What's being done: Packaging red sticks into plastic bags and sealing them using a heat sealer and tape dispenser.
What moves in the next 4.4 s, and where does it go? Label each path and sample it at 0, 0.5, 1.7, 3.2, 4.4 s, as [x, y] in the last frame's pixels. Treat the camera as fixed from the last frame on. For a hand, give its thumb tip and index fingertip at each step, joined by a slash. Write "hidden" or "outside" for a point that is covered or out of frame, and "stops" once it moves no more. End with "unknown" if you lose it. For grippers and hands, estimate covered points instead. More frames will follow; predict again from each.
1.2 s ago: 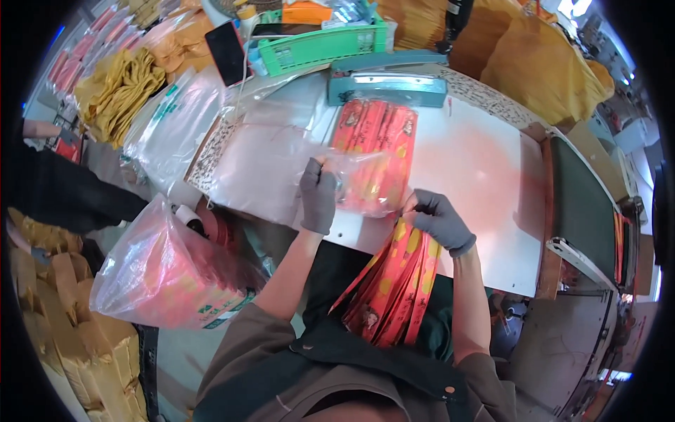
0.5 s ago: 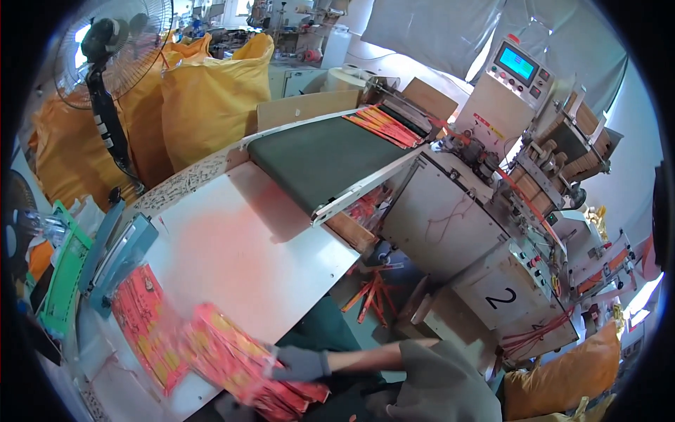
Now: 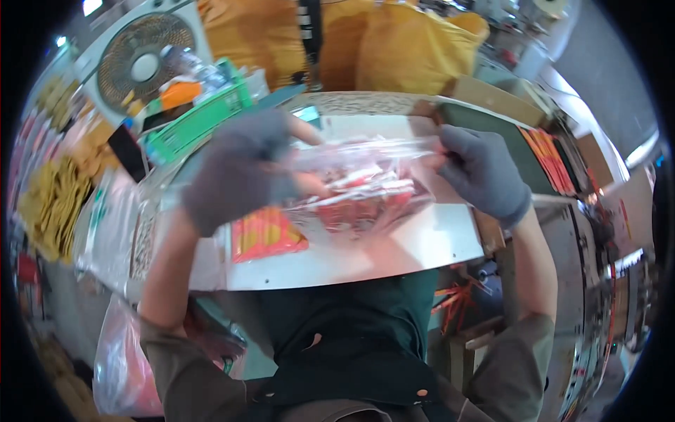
bundle of red and yellow sticks: [359, 198] [307, 207] [277, 192] [136, 367] hidden
small clear plastic bag: [359, 185] [300, 182] [274, 185] [136, 367] hidden
large clear sack of red stick packs: [132, 364] [132, 364] [132, 364] [130, 392] outside
left hand: [301, 153]/[292, 150] [307, 208]/[302, 183] [249, 165]/[237, 164] [112, 405]/[93, 388] [163, 416]/outside
right hand: [436, 169]/[442, 150] [286, 122]/[299, 104] [297, 142]/[303, 107] [144, 369]/[129, 357] [127, 384]/[131, 388]

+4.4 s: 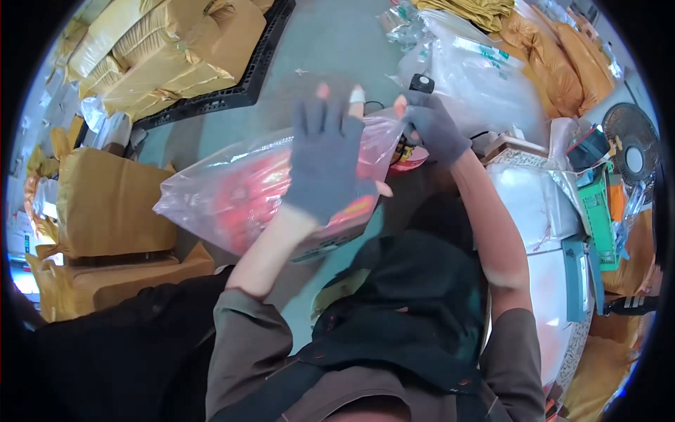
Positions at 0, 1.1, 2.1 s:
large clear sack of red stick packs: [280, 195] [306, 207] [325, 219]
yellow and black handheld bag closer: [420, 93] [453, 113] [433, 151]
left hand: [363, 173]/[328, 111] [376, 179]/[375, 171] [275, 249]/[283, 234]
right hand: [398, 117]/[392, 121] [464, 135]/[463, 124] [449, 145]/[448, 150]

